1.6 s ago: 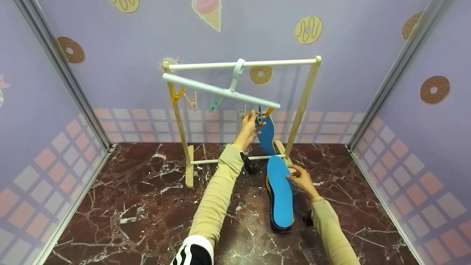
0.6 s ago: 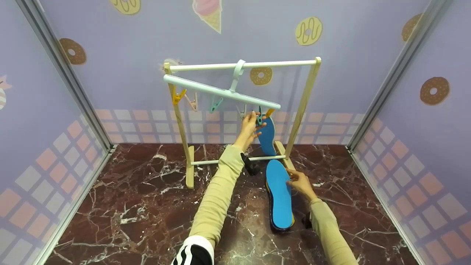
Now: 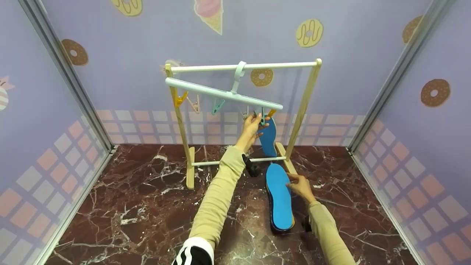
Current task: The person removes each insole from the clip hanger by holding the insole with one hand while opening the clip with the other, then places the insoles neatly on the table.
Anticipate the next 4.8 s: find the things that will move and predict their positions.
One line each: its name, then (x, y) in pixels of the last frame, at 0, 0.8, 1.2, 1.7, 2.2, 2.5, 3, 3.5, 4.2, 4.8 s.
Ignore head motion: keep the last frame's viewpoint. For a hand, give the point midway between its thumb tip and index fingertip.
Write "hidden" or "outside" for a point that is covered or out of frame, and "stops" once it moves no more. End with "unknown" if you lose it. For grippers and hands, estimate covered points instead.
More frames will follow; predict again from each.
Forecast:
blue insole: (269, 138) (269, 138) (269, 138) (269, 138) (269, 138) (277, 145) (281, 149) (289, 153) (298, 157) (301, 160)
left hand: (259, 112) (265, 113) (268, 113) (271, 114) (272, 115) (272, 115) (273, 119) (273, 121) (279, 117) (280, 111)
right hand: (284, 175) (286, 179) (288, 176) (286, 158) (286, 141) (282, 139) (283, 140) (286, 143) (288, 146) (288, 149)

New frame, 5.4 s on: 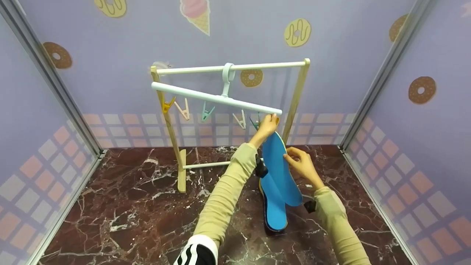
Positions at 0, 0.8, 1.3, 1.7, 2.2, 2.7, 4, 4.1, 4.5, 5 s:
blue insole: (280, 169) (282, 167) (283, 168) (284, 168) (285, 169) (288, 169) (291, 167) stops
left hand: (273, 114) (274, 115) (274, 114) (275, 114) (275, 114) (273, 115) (271, 112) (269, 112) (268, 116) (267, 126)
right hand: (280, 152) (282, 152) (283, 153) (284, 152) (286, 153) (289, 154) (295, 154) (296, 153) stops

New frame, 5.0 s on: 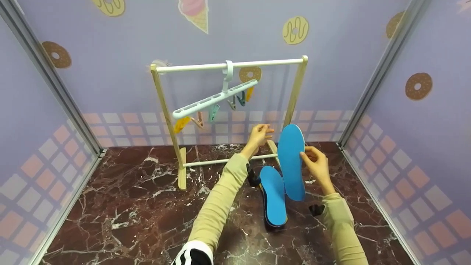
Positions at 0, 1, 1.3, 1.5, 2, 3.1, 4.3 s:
blue insole: (291, 162) (286, 167) (283, 170) (282, 173) (278, 179) (274, 187) (274, 190)
left hand: (266, 123) (260, 143) (257, 147) (256, 150) (253, 156) (249, 168) (245, 176)
right hand: (298, 148) (294, 152) (291, 155) (290, 157) (286, 161) (280, 166) (279, 171)

